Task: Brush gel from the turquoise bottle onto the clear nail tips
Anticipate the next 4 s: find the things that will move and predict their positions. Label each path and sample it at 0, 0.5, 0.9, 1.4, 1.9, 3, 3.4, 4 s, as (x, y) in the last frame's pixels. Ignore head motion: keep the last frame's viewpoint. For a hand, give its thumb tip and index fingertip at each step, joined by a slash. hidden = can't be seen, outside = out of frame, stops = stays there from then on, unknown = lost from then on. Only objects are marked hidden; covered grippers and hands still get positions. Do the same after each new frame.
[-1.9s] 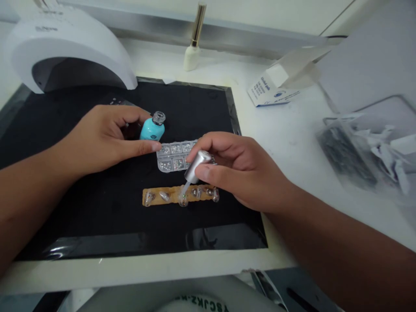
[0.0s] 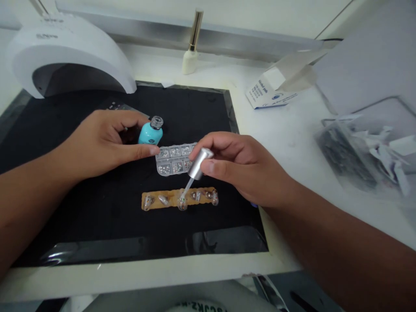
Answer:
right hand: (193, 161)/(189, 162) (196, 160)/(194, 161) (199, 156)/(196, 158) (199, 159)/(192, 159) (201, 169)/(189, 169) (202, 163)/(192, 165) stops

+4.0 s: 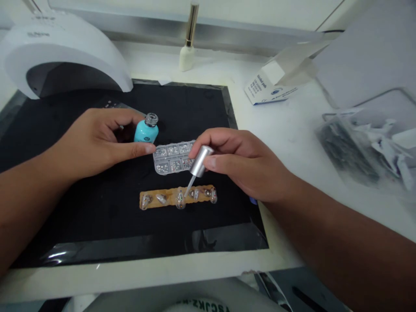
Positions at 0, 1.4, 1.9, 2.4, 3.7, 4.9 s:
turquoise gel bottle: (147, 130) (147, 130) (146, 130) (147, 130) (158, 152) (161, 154)
silver cap with gel brush: (200, 163) (202, 162) (199, 164) (202, 163) (230, 119) (214, 120)
left hand: (155, 146)/(153, 132) (156, 145)/(153, 130) (160, 146)/(153, 128) (160, 146)/(152, 130) (167, 166)/(166, 150) (167, 167)/(167, 152)
right hand: (199, 159)/(191, 160) (201, 159)/(190, 158) (199, 161)/(189, 163) (202, 159)/(191, 160) (233, 117)/(218, 110) (210, 111)/(207, 116)

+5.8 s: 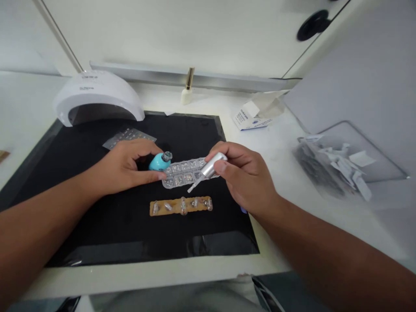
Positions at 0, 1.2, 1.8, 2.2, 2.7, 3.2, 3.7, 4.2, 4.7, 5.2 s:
silver cap with gel brush: (212, 166) (197, 179) stops
right hand: (209, 159)/(207, 165) (193, 176)/(191, 178) (193, 172)/(192, 176) (191, 177)/(191, 178) (190, 174)/(191, 178) (191, 174)/(190, 177) (193, 173)/(191, 176) stops

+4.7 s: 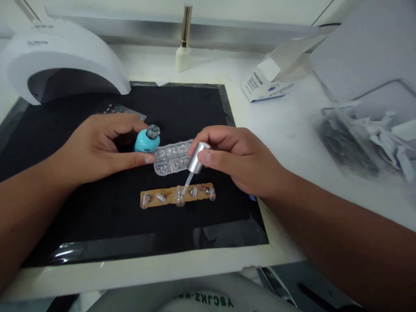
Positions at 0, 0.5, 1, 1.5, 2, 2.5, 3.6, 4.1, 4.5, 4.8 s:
silver cap with gel brush: (198, 159) (197, 160) (197, 163) (195, 166) (198, 162) (197, 161) (198, 159) (189, 165) (187, 165) (188, 161)
right hand: (191, 152)/(189, 158) (192, 152)/(188, 157) (194, 156)/(188, 161) (194, 158)/(186, 164) (197, 154)/(188, 158) (196, 155)/(188, 159) (198, 152)/(188, 157) (184, 159)/(183, 163) (180, 159)/(182, 162) (180, 156)/(183, 161)

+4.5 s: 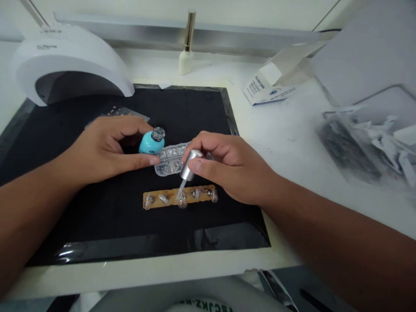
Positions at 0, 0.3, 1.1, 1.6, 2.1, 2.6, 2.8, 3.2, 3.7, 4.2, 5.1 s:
turquoise gel bottle: (152, 143) (152, 143) (152, 143) (152, 143) (152, 142) (152, 143) (152, 142) (151, 142) (150, 142) (162, 147) (163, 150)
silver cap with gel brush: (190, 167) (191, 163) (190, 165) (192, 161) (193, 160) (193, 158) (196, 156) (209, 154) (242, 148) (263, 104) (192, 124)
left hand: (161, 162)/(157, 147) (162, 160)/(157, 147) (160, 159)/(156, 147) (161, 159)/(155, 148) (159, 159)/(155, 148) (162, 159)/(156, 147) (161, 159)/(155, 147) (158, 158)/(153, 146) (159, 157)/(154, 148) (170, 159)/(172, 146) (173, 162)/(168, 151)
right hand: (183, 161)/(185, 164) (183, 158)/(186, 163) (181, 159)/(188, 164) (178, 159)/(189, 161) (183, 156)/(191, 158) (185, 152)/(192, 158) (187, 146)/(195, 155) (199, 143)/(203, 152) (235, 135)/(235, 146) (269, 87)/(246, 102) (185, 120)/(185, 121)

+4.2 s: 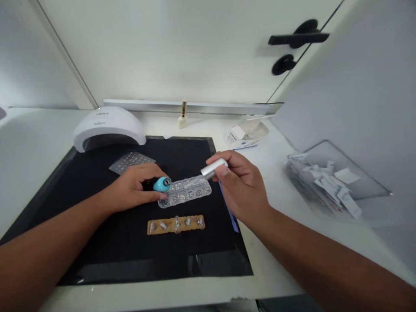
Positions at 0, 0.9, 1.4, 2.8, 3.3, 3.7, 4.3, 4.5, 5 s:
silver cap with gel brush: (212, 169) (180, 174) (181, 171) (208, 171) (202, 199) (200, 198) stops
left hand: (167, 194)/(168, 184) (169, 196)/(166, 187) (168, 197)/(167, 186) (165, 195)/(165, 187) (160, 192)/(159, 185) stops
right hand: (211, 164)/(206, 165) (176, 173)/(176, 172) (179, 169)/(181, 170) (207, 162)/(206, 171) (200, 194)/(198, 198) (197, 193)/(196, 197) (196, 192)/(195, 198) stops

